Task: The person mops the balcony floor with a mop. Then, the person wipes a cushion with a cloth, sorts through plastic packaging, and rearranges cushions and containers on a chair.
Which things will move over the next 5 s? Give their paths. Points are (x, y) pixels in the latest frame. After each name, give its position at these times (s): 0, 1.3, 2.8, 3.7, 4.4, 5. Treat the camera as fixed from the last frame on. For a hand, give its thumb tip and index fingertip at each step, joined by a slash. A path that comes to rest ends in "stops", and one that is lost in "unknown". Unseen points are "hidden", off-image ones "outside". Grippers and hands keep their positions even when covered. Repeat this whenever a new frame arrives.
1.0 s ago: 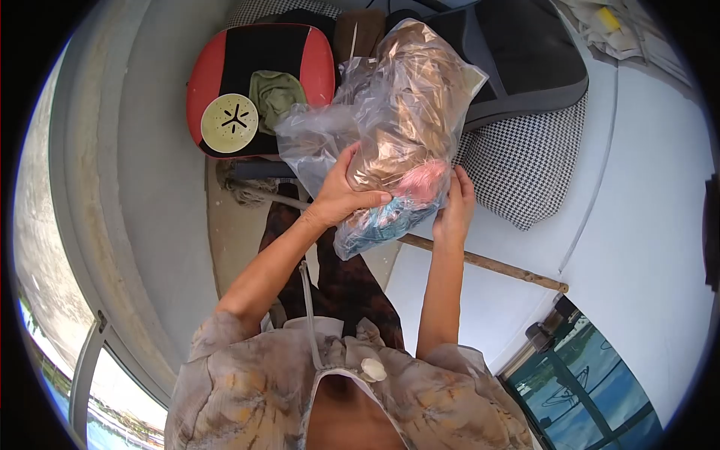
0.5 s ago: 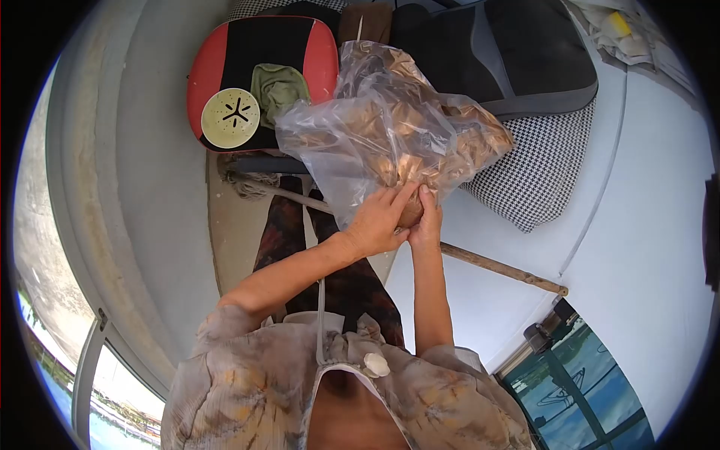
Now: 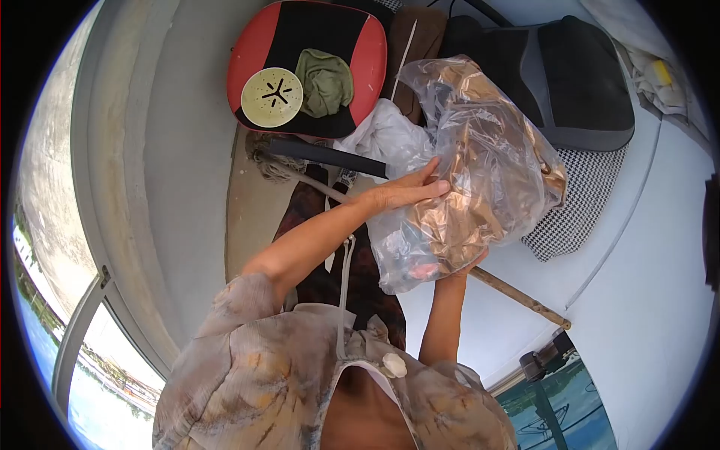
clear plastic bag of gold packaging: (467, 180) (447, 160) (383, 188) (386, 158) (431, 222) (412, 236)
left hand: (445, 187)/(439, 169) (444, 246)/(445, 192) (372, 158)/(379, 171) (381, 158)/(394, 175) (377, 205)/(361, 218) (420, 175)/(434, 194)
right hand: (489, 237)/(468, 207) (435, 226)/(457, 202) (400, 224)/(397, 185) (381, 220)/(447, 162) (438, 249)/(451, 220) (404, 269)/(418, 234)

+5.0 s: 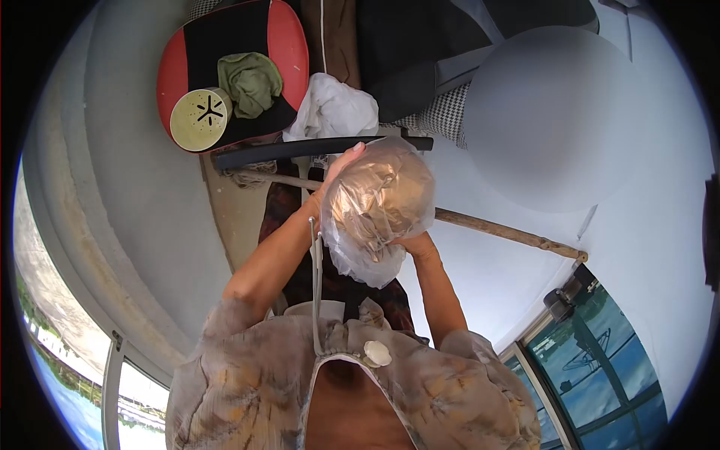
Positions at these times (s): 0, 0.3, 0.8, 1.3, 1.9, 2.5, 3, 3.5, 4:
clear plastic bag of gold packaging: (377, 206) (389, 202) (442, 149) (432, 124) (435, 125) (441, 124) (418, 94) (421, 109) (401, 109)
black and gray massage cushion: (450, 43) (450, 43) (479, 13) (487, 29) (470, 41) (481, 29) (423, 67) (456, 17) (456, 17)
green cloth: (249, 83) (249, 83) (249, 83) (249, 83) (249, 83) (249, 83) (249, 83) (244, 72) (264, 78)
left hand: (359, 140)/(384, 155) (372, 140)/(381, 150) (427, 109)/(406, 66) (398, 89)/(393, 77) (452, 86)/(458, 77) (437, 88)/(456, 80) (444, 88)/(457, 81) (288, 79)/(282, 50) (274, 94)/(261, 75)
right hand: (381, 243)/(388, 200) (398, 227)/(400, 196) (429, 160)/(468, 156) (425, 130)/(458, 129) (424, 134)/(459, 131) (427, 135)/(459, 128) (400, 99)/(432, 86) (425, 112)/(444, 100) (311, 95)/(315, 78)

